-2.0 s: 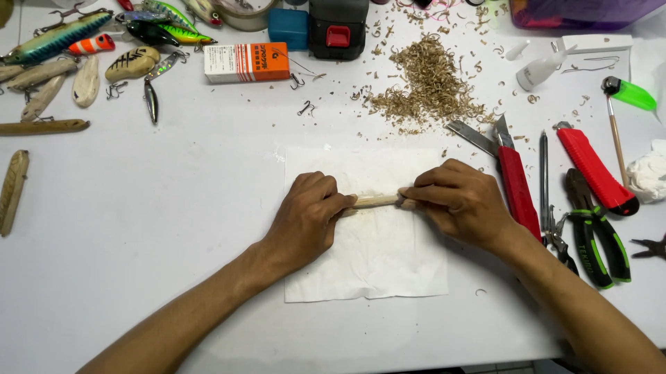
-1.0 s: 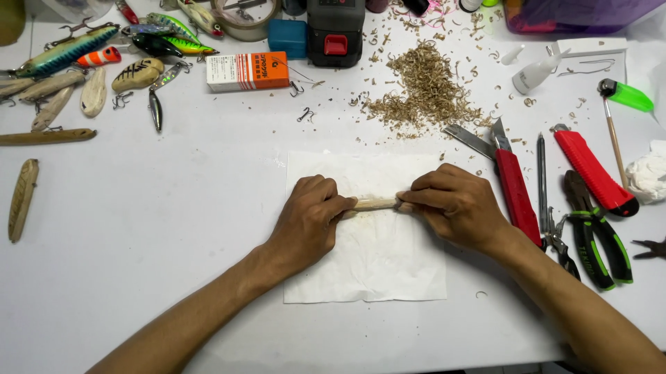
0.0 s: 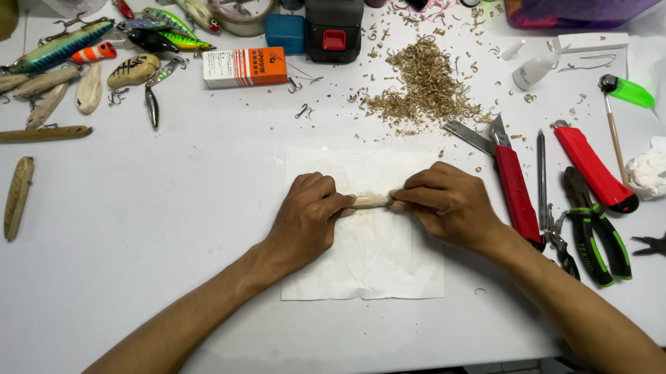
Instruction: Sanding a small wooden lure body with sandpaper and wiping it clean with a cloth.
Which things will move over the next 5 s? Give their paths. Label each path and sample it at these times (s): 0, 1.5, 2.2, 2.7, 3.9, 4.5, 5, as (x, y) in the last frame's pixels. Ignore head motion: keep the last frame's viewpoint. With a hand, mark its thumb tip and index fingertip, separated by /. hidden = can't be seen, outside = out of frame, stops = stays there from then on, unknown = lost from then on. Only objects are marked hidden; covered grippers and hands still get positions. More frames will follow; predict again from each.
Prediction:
pale wooden lure body: (369, 202) (367, 202) (369, 203) (368, 202) (365, 202) stops
folded brown sandpaper: (393, 199) (383, 200) (393, 200) (388, 199) (380, 199) (364, 203) (372, 205)
right hand: (398, 199)/(397, 198) (389, 200)/(387, 198) (398, 200)/(395, 198) (395, 198)/(391, 197) (384, 198)/(386, 197) (370, 199)/(370, 199) (379, 202)/(376, 202)

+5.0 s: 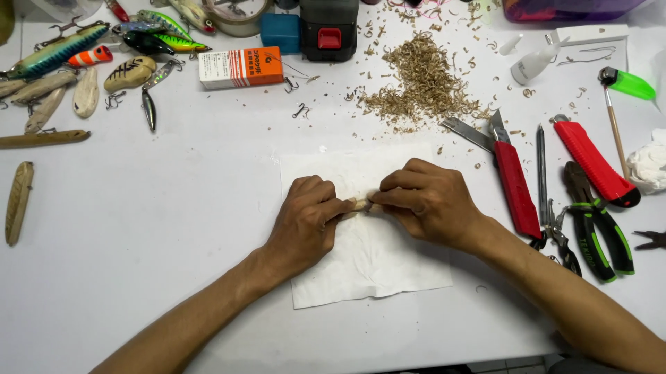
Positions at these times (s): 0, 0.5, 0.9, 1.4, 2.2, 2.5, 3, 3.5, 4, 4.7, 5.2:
pale wooden lure body: (360, 205) (357, 204) (360, 204) (357, 205) (371, 206) (367, 207) (365, 206) (365, 205) (367, 204) (379, 201) (370, 197)
folded brown sandpaper: (370, 204) (365, 205) (369, 203) (365, 206) (394, 202) (381, 206) (380, 205) (377, 203) (380, 202) (412, 198) (410, 192)
left hand: (343, 206)/(352, 209) (342, 205)/(351, 210) (343, 204)/(352, 209) (345, 204)/(352, 212) (344, 205)/(352, 210) (344, 206)/(352, 211) (344, 206)/(352, 211) (342, 204)/(353, 209) (344, 203)/(352, 207) (345, 204)/(353, 204) (336, 201)/(342, 199)
right hand: (378, 200)/(375, 201) (374, 203)/(370, 206) (376, 201)/(374, 204) (374, 204)/(370, 208) (403, 201)/(400, 203) (390, 204)/(390, 206) (390, 205)/(388, 207) (385, 203)/(381, 203) (391, 200)/(387, 201) (419, 200)/(419, 196) (416, 207)/(410, 192)

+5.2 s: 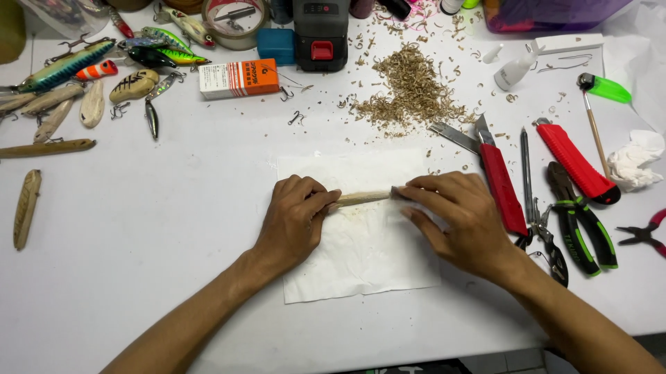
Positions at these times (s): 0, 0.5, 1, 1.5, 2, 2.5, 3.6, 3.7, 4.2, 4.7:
folded brown sandpaper: (402, 192) (426, 197) (426, 197) (426, 197) (426, 197) (426, 197) (415, 186) (413, 186) (407, 197) (394, 198)
small white glue bottle: (515, 71) (515, 71) (515, 71) (518, 67) (522, 38) stops
right hand: (405, 205)/(399, 190) (364, 367)/(326, 334) (505, 133)/(529, 129) (516, 59)/(526, 67) (516, 26)/(531, 42) (521, 42)/(571, 19) (420, 190)/(412, 175) (418, 191)/(411, 176) (406, 198)/(401, 186) (391, 202)/(388, 191)

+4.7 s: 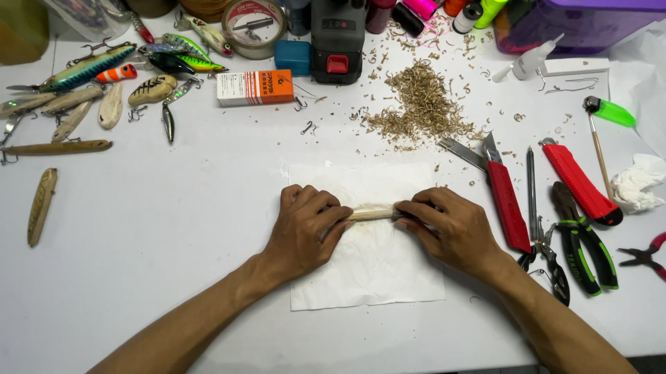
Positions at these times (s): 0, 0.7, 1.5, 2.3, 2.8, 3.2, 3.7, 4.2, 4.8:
folded brown sandpaper: (404, 212) (405, 213) (408, 214) (408, 213) (407, 214) (402, 213) (382, 211) (409, 208) (387, 214)
right hand: (401, 216)/(399, 205) (406, 214)/(404, 206) (408, 214)/(407, 204) (406, 215)/(407, 205) (406, 215)/(405, 205) (405, 214)/(403, 208) (386, 212)/(383, 207) (408, 209)/(408, 203) (391, 215)/(388, 210)

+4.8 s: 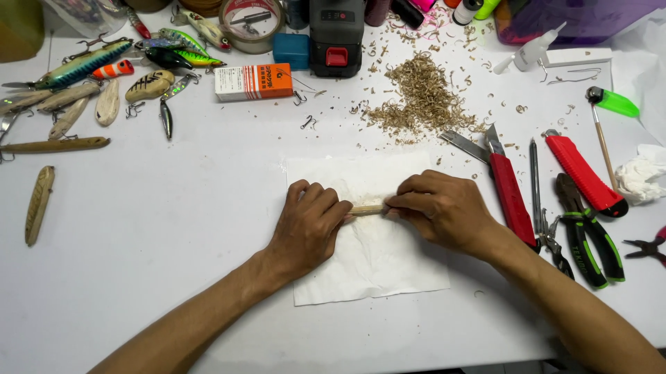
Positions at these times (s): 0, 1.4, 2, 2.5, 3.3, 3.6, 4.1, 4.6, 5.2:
pale wooden lure body: (368, 210) (358, 210) (361, 209) (360, 207) (368, 203) (357, 206) (355, 205) (357, 208) (361, 209)
folded brown sandpaper: (389, 208) (367, 210) (374, 207) (370, 205) (394, 199) (369, 204) (364, 204) (366, 207) (373, 208)
right hand: (394, 208)/(391, 203) (370, 208)/(368, 210) (381, 205)/(379, 206) (376, 203)/(373, 206) (398, 200)/(399, 200) (374, 202)/(373, 204) (370, 202)/(368, 205) (371, 205)/(369, 209) (379, 206)/(376, 208)

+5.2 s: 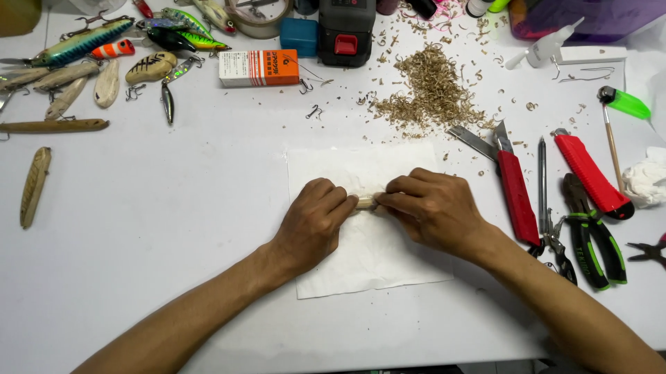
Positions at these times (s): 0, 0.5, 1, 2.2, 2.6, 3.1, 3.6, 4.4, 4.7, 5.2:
pale wooden lure body: (365, 204) (363, 201) (362, 201) (366, 202) (374, 200) (377, 202) (379, 202) (375, 203) stops
folded brown sandpaper: (378, 203) (374, 201) (371, 201) (378, 200) (394, 198) (402, 199) (409, 198) (394, 201) (398, 199) (388, 201)
right hand: (384, 201)/(382, 203) (381, 199)/(377, 202) (377, 199)/(375, 203) (383, 197)/(381, 200) (398, 195)/(397, 198) (407, 196)/(406, 199) (414, 198)/(411, 198) (401, 200)/(398, 200) (402, 198)/(400, 199) (394, 201)/(392, 201)

